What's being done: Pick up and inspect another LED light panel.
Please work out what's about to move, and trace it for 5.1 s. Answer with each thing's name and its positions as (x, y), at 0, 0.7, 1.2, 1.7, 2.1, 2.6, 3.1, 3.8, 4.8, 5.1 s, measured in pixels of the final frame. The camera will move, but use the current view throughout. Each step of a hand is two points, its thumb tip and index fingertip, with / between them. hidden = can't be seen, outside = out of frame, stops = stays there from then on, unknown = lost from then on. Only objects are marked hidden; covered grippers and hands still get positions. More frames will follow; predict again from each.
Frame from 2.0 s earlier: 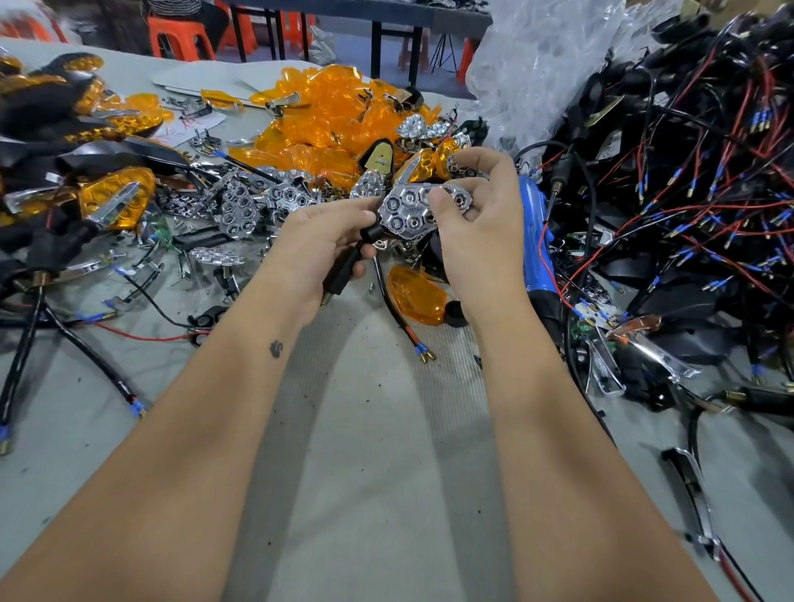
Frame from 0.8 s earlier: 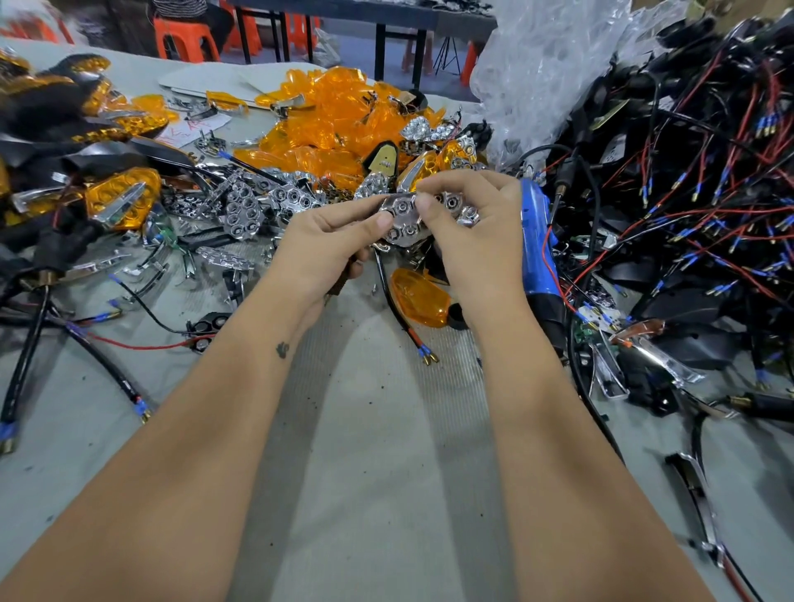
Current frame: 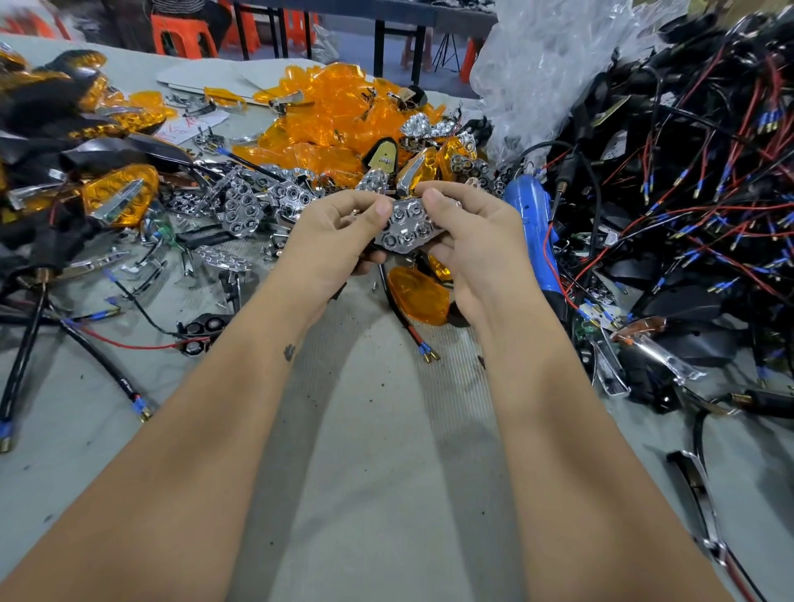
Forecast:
chrome LED light panel with black stem and wires: (408, 223) (400, 208) (404, 214) (422, 217) (415, 222) (343, 169) (270, 165) (303, 180) (323, 198) (347, 210)
black perforated LED plate: (205, 333) (205, 333) (205, 333) (205, 333) (205, 333) (263, 323) (307, 315) (381, 321) stops
left hand: (389, 199)/(396, 201) (372, 183)/(395, 179) (384, 193)/(401, 180) (393, 198)/(399, 224) (392, 203)/(395, 225) (343, 160)/(369, 176) (268, 148)/(285, 159) (316, 156)/(277, 174) (294, 168)/(346, 176) (332, 174)/(377, 181)
right hand: (422, 199)/(415, 193) (416, 191)/(403, 183) (432, 180)/(406, 178) (461, 163)/(446, 233) (441, 178)/(425, 209) (361, 208)/(376, 174) (364, 264)/(366, 228) (429, 246)/(429, 222) (371, 222)/(387, 247) (364, 198)/(365, 174)

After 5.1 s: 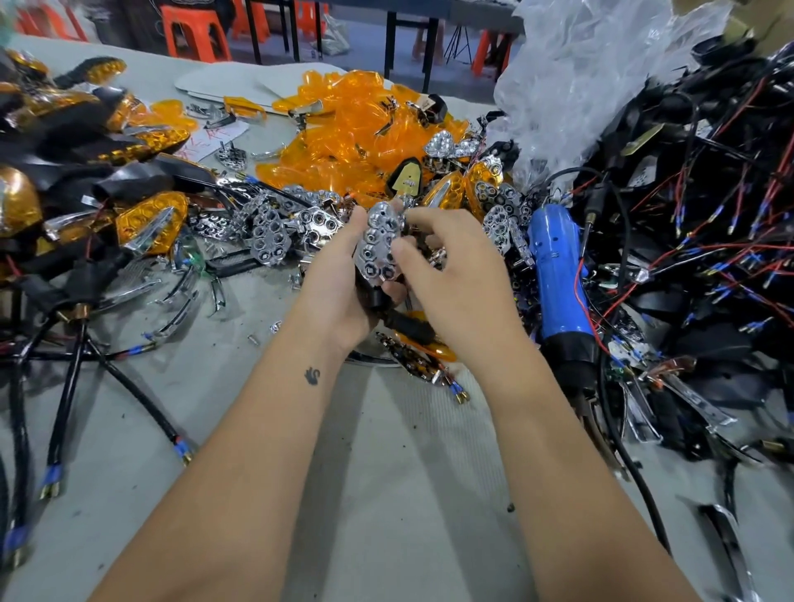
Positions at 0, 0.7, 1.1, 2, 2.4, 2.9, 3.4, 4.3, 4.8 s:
chrome LED light panel with black stem and wires: (378, 246) (395, 253) (399, 254) (408, 253) (397, 260) (377, 242) (331, 240) (306, 249) (311, 247)
left hand: (363, 208)/(408, 216) (382, 213)/(432, 232) (390, 209)/(439, 234) (398, 223)/(438, 239) (398, 214)/(431, 231) (392, 234)/(397, 215) (298, 191)/(345, 214) (272, 201)/(301, 215) (269, 200)/(307, 214)
right hand: (397, 239)/(398, 212) (408, 212)/(410, 214) (406, 217)/(406, 214) (424, 210)/(417, 205) (404, 212)/(409, 196) (447, 235)/(429, 241) (424, 336)/(434, 343) (439, 296)/(440, 296) (448, 295)/(453, 282)

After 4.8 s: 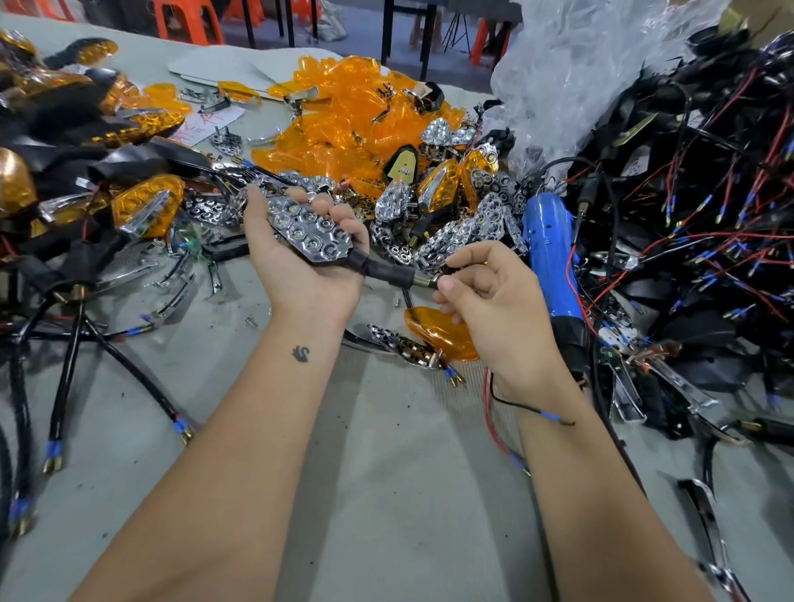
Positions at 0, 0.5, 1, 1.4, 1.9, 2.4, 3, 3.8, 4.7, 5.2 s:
chrome LED light panel with black stem and wires: (308, 231) (318, 230) (330, 231) (329, 230) (319, 242) (323, 243) (312, 225) (334, 230) (295, 223) (320, 228)
black perforated LED plate: (404, 346) (404, 346) (404, 346) (413, 325) (408, 312) (407, 306) (416, 321) (414, 219) (412, 237) (412, 237)
left hand: (265, 183)/(303, 198) (273, 180)/(325, 198) (309, 174)/(351, 201) (341, 196)/(351, 193) (340, 215)/(349, 215) (345, 215)/(352, 215) (331, 197)/(338, 195) (310, 171)/(365, 205) (268, 174)/(297, 188) (283, 172)/(336, 194)
right hand: (443, 280)/(447, 267) (434, 292)/(438, 286) (403, 321)/(417, 324) (375, 345)/(410, 315) (385, 303)/(395, 266) (403, 283)/(398, 267) (416, 303)/(424, 293) (442, 241)/(433, 207) (410, 309)/(409, 312) (402, 326)/(417, 337)

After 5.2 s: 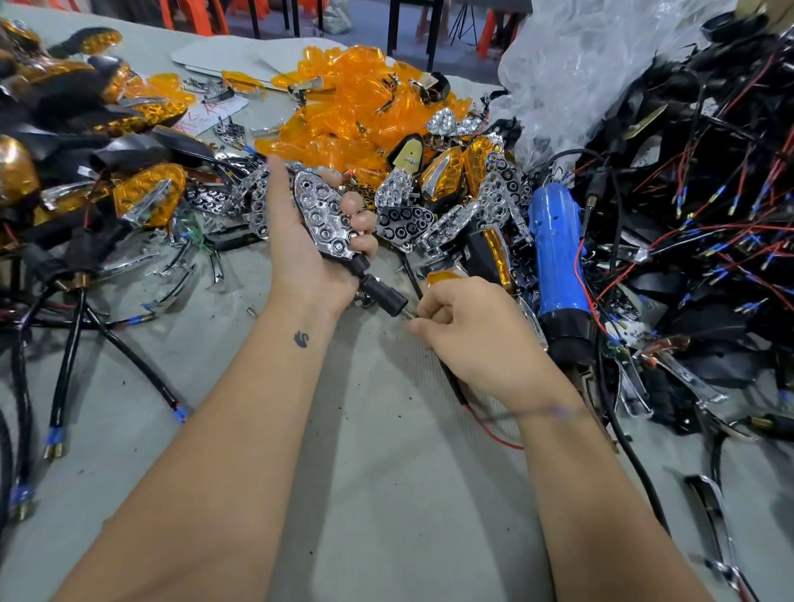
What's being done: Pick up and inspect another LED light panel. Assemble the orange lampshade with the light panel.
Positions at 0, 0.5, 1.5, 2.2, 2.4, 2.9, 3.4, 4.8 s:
chrome LED light panel with black stem and wires: (321, 216) (329, 221) (333, 219) (364, 232) (384, 242) (398, 254) (393, 255) hidden
orange translucent lampshade: (444, 281) (444, 281) (444, 281) (444, 281) (449, 312) (472, 267) (494, 253) (420, 208)
left hand: (284, 160)/(338, 182) (329, 184)/(328, 186) (310, 173)/(332, 183) (374, 197)/(386, 212) (401, 211)/(413, 216) (395, 220)/(394, 236) (489, 282)/(522, 213) (410, 220)/(404, 192)
right hand: (405, 318)/(419, 329) (431, 299)/(432, 295) (437, 293)/(441, 303) (398, 339)/(417, 340) (430, 323)/(420, 322) (467, 279)/(464, 237) (492, 249)/(525, 210) (458, 278)/(454, 272)

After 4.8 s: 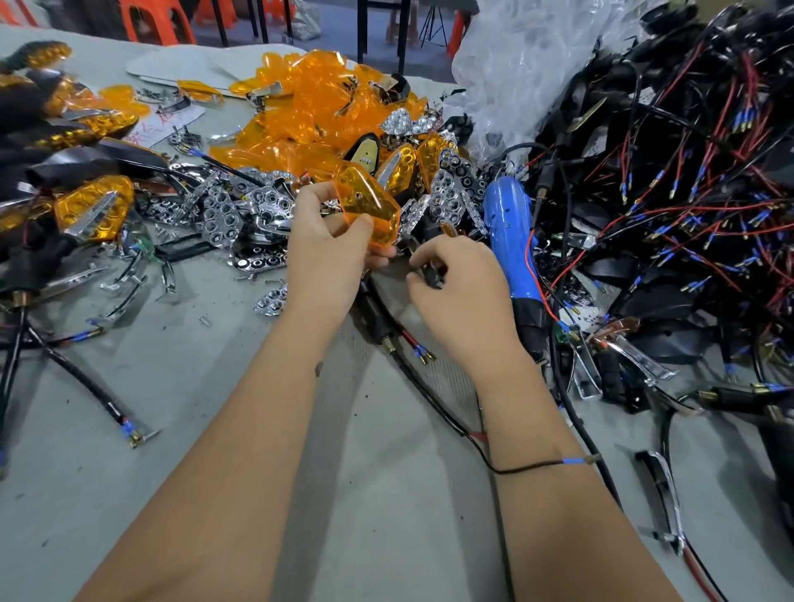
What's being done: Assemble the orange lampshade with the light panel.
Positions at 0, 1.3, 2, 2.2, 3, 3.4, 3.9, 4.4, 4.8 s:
orange translucent lampshade: (367, 206) (395, 225) (410, 216) (410, 218) (406, 228) (414, 209) (411, 212) (411, 220) (406, 229)
small chrome trim strip: (432, 273) (429, 218) (434, 221) (434, 220) (425, 234) (435, 230) (432, 232) (430, 216) (421, 226)
left hand: (360, 218)/(350, 191) (403, 214)/(407, 199) (384, 203)/(414, 202) (411, 226)/(425, 209) (393, 212)/(422, 215) (433, 226)/(424, 203) (429, 232)/(422, 210) (390, 203)/(411, 223) (393, 203)/(407, 238)
right hand: (413, 274)/(408, 268) (428, 232)/(423, 220) (423, 238)/(432, 222) (425, 238)/(432, 225) (415, 249)/(425, 243) (421, 242)/(432, 253) (416, 243)/(429, 250) (428, 232)/(429, 239) (417, 241)/(427, 246)

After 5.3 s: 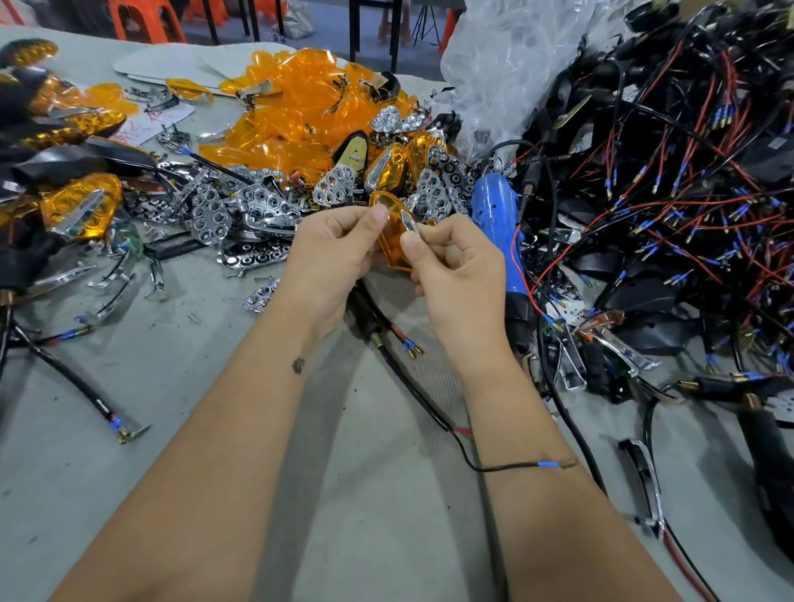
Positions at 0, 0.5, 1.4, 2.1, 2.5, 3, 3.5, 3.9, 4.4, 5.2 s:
orange translucent lampshade: (392, 230) (391, 236) (391, 214) (410, 217) (406, 214) (402, 223) (397, 200) (395, 208) (392, 213) (381, 205)
small chrome trim strip: (409, 225) (406, 226) (411, 208) (429, 209) (422, 211) (413, 217) (415, 206) (407, 208) (418, 236) (394, 212)
left hand: (382, 212)/(402, 230) (381, 215)/(400, 234) (371, 190)/(395, 215) (402, 200)/(423, 211) (413, 227)/(417, 213) (408, 233)/(412, 222) (408, 223)/(410, 206) (399, 222)/(402, 204) (402, 211)/(406, 208) (379, 190)/(381, 194)
right hand: (405, 239)/(415, 250) (405, 243)/(420, 260) (420, 211)/(413, 225) (434, 219)/(423, 216) (428, 220)/(421, 215) (416, 225)/(412, 219) (418, 208)/(411, 213) (407, 215)/(404, 222) (401, 233)/(395, 222) (401, 219)/(409, 212)

